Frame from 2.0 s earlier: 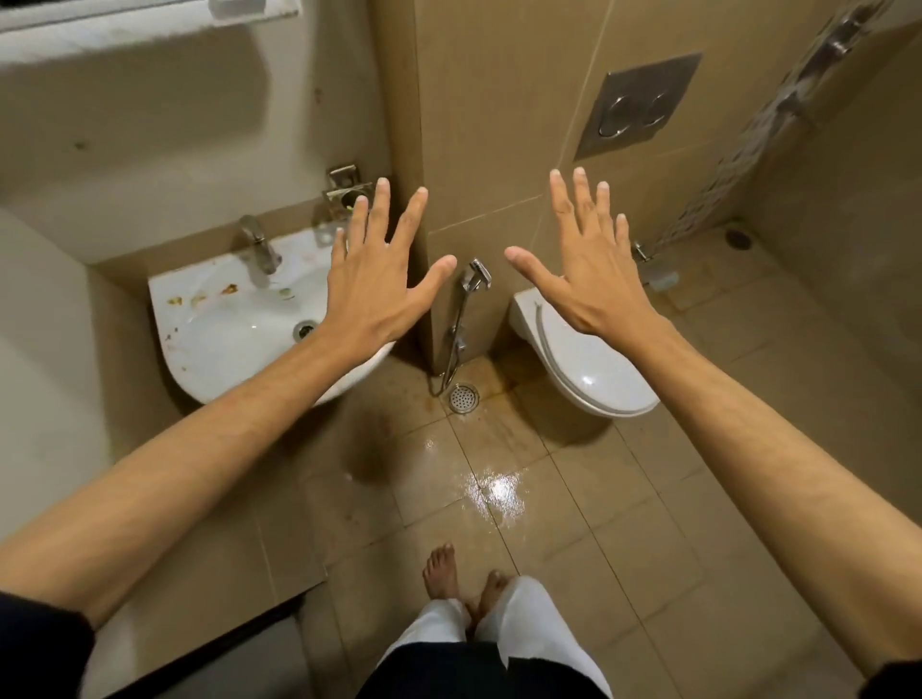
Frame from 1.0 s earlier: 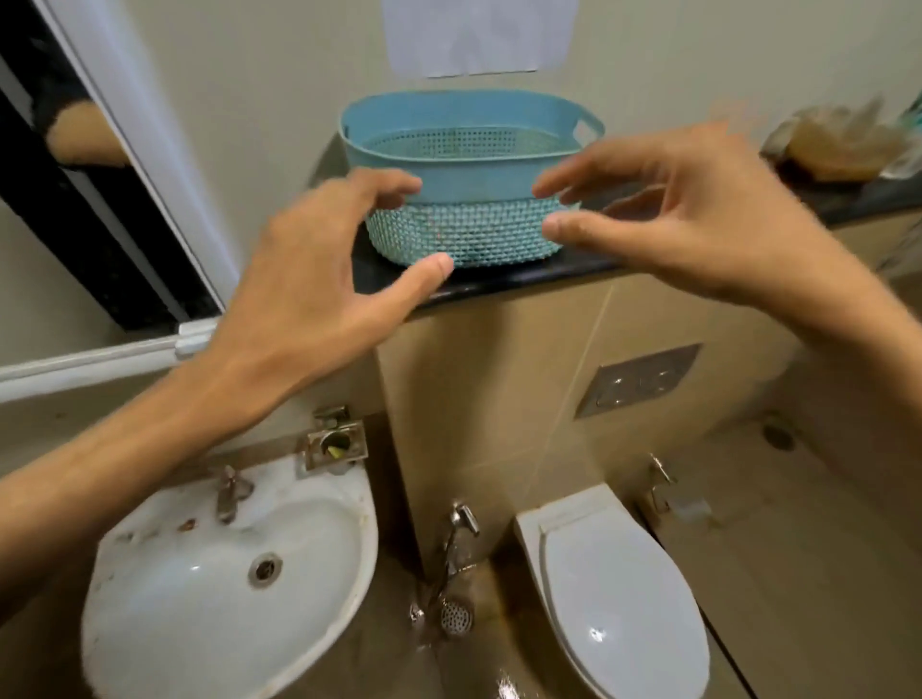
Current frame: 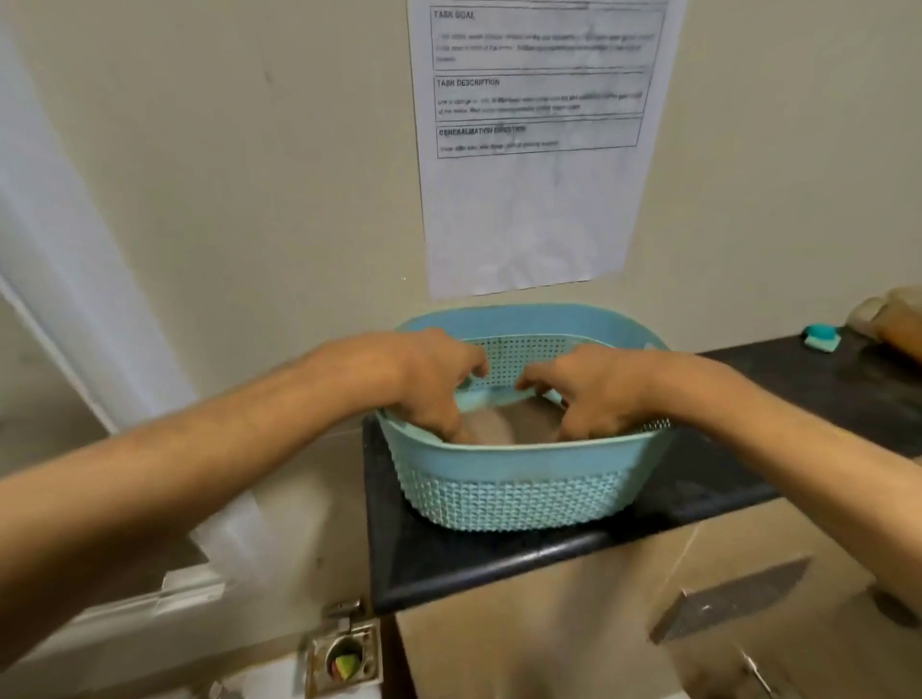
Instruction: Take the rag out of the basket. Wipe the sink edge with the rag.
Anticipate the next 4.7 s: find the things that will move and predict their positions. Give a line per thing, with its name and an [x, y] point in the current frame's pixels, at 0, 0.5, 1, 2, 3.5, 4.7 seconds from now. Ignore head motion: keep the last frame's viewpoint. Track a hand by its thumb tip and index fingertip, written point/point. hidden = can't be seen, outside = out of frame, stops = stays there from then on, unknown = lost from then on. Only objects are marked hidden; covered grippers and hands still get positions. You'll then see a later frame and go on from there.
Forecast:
brown rag with red stripe: [510, 424] [511, 439] [519, 395] outside outside outside
left hand: [473, 447]/[490, 368] [498, 491]/[480, 400] [500, 393]/[514, 360] outside outside outside
right hand: [550, 436]/[513, 383] [532, 486]/[527, 393] [539, 422]/[553, 370] outside outside outside

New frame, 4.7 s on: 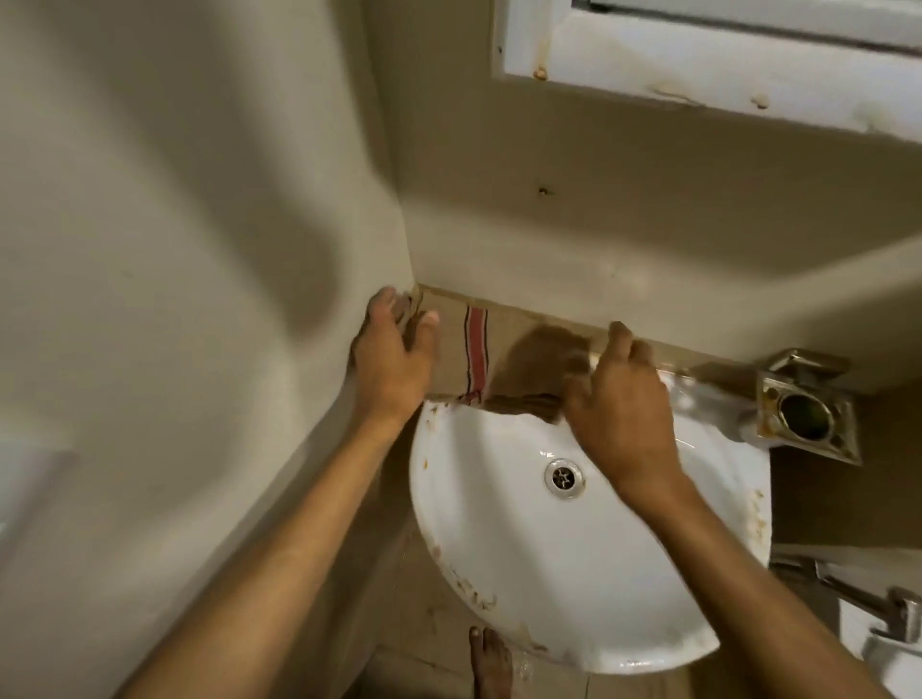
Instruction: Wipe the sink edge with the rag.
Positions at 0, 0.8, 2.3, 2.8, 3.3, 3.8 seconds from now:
brown rag with red stripe: [498, 355] [500, 356] [501, 358] [457, 377] [419, 452] [435, 547]
left hand: [433, 311]/[402, 288] [511, 367]/[494, 333] [482, 362]/[477, 329] [436, 395]/[422, 371] [411, 481]/[403, 448] [441, 573]/[427, 547]
right hand: [582, 384]/[605, 346] [524, 406]/[525, 349] [530, 391]/[548, 356] [471, 416]/[477, 372] [435, 473]/[426, 447] [473, 571]/[447, 560]

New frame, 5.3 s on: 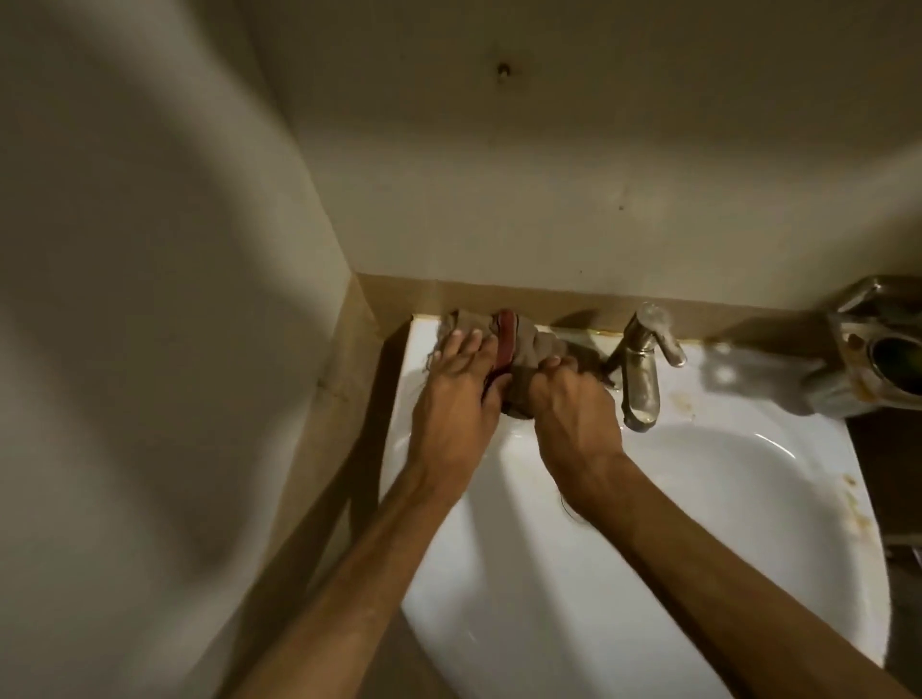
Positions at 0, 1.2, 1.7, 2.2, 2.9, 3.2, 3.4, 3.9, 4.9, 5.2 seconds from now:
brown rag with red stripe: [516, 356] [522, 350] [410, 408] [441, 648] outside [797, 437] [735, 410] [717, 373] [783, 429] [862, 494]
left hand: [498, 368]/[485, 330] [501, 360]/[489, 312] [382, 453]/[376, 445] [474, 687]/[472, 680] outside [760, 499]/[746, 433] [712, 478]/[693, 393] [719, 390]/[662, 344] [800, 440]/[734, 372] [856, 518]/[824, 474]
right hand: [566, 406]/[556, 382] [578, 408]/[563, 405] [402, 445]/[421, 398] [498, 673]/[482, 658] outside/[821, 652] [865, 484]/[845, 403] [779, 457]/[753, 398] [808, 524]/[786, 455] [859, 488]/[842, 413] outside/[899, 478]

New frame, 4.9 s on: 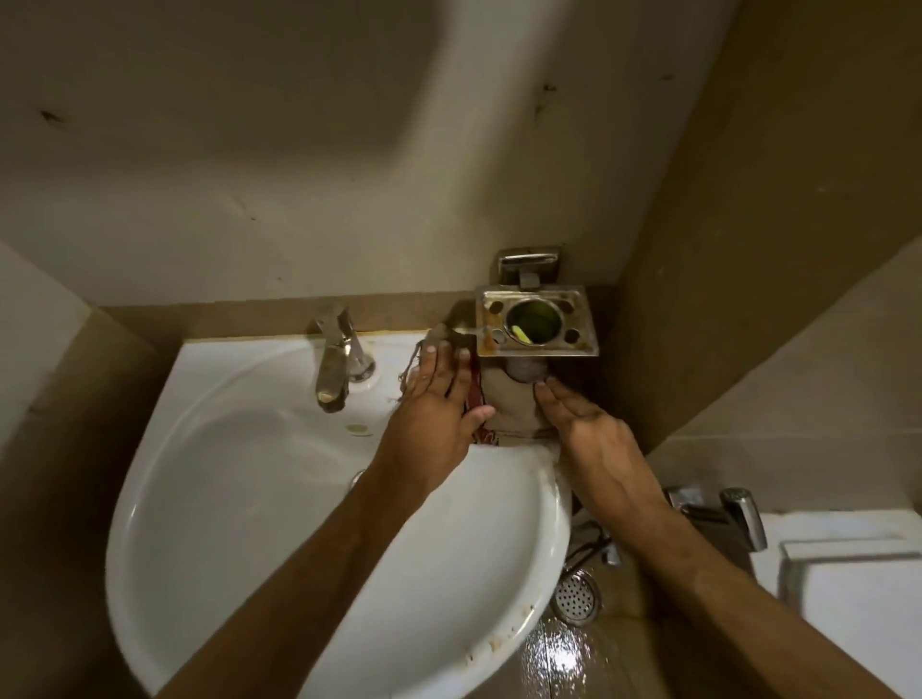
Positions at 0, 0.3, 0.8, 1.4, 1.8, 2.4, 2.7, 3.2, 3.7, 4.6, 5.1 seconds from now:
brown rag with red stripe: [490, 396] [541, 442] [539, 577] outside outside outside outside [444, 390] [462, 380] [547, 573] outside
left hand: [487, 402]/[462, 353] [537, 464]/[533, 432] [522, 594]/[528, 575] outside outside outside outside [406, 458]/[411, 377] [436, 376]/[436, 338] [522, 581]/[537, 539] outside/[299, 694]
right hand: [554, 439]/[533, 374] [581, 470]/[560, 422] [563, 616]/[552, 559] outside outside outside outside [490, 442]/[465, 380] [534, 472]/[522, 407] [590, 641]/[563, 567] outside

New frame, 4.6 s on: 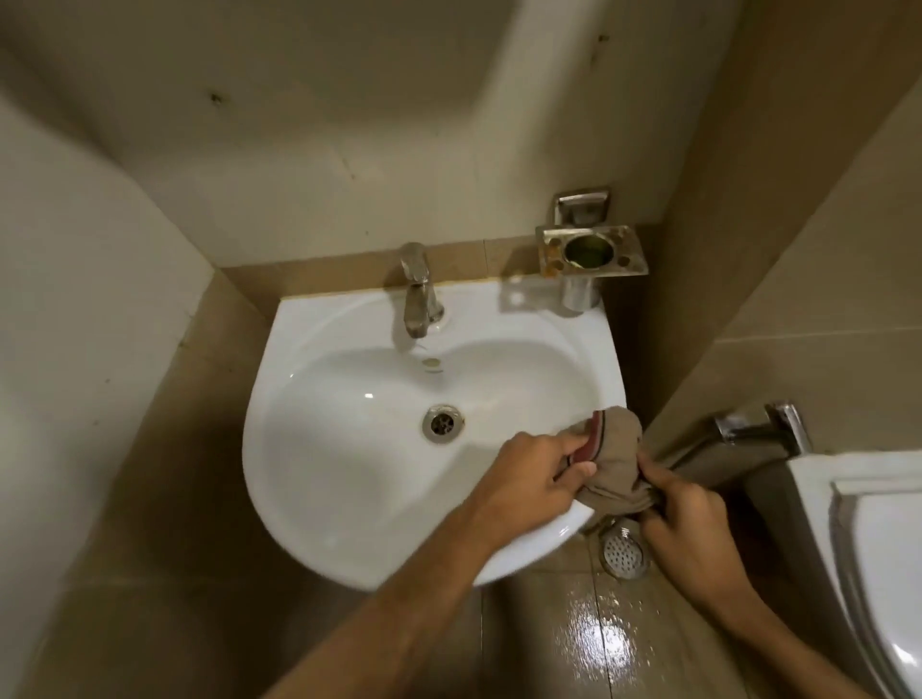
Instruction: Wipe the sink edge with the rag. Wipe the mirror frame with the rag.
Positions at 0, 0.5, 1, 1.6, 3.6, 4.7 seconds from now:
brown rag with red stripe: [608, 461] [421, 597] [171, 562] [146, 386] outside outside
left hand: [588, 462]/[598, 434] [379, 583]/[408, 551] [116, 572]/[141, 521] [22, 389]/[22, 315] outside outside
right hand: [648, 516]/[621, 459] [429, 682]/[414, 676] [230, 616]/[214, 555] [232, 375]/[227, 379] outside outside

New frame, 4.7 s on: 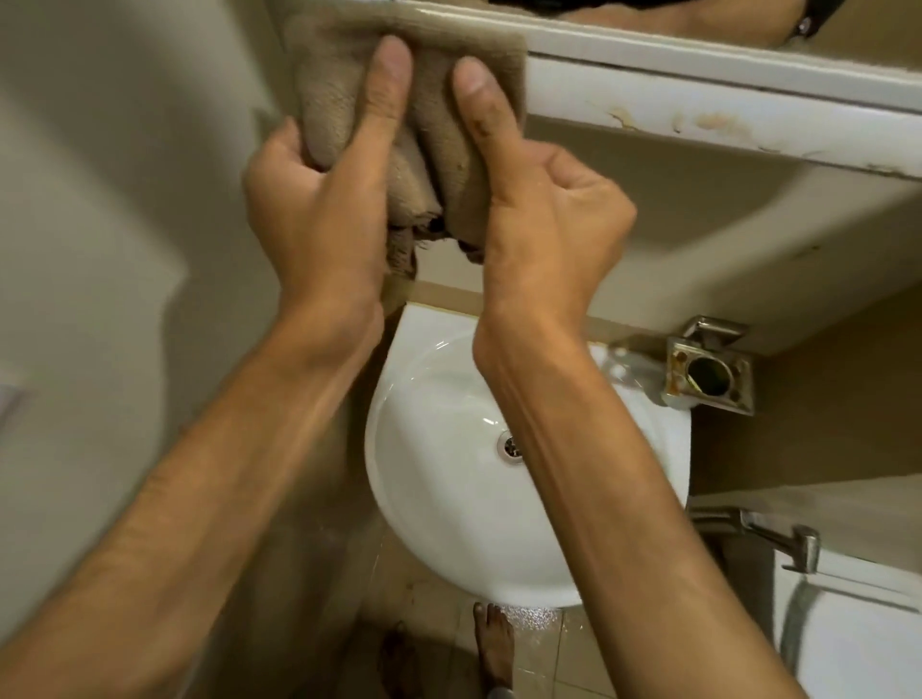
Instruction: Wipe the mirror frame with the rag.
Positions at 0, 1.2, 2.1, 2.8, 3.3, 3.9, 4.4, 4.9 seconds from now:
brown rag with red stripe: [415, 123] [614, 167] [372, 116] [248, 128] [441, 116] [831, 236] [327, 111] [615, 143]
left hand: [398, 72]/[402, 113] [633, 109]/[605, 167] [376, 67]/[380, 117] [215, 83]/[235, 87] [437, 65]/[429, 115] unknown
right hand: [462, 92]/[469, 176] [703, 126]/[676, 220] [413, 76]/[412, 178] [323, 81]/[342, 150] [525, 39]/[516, 130] outside/[893, 265] [401, 88]/[409, 143] [716, 124]/[706, 185]

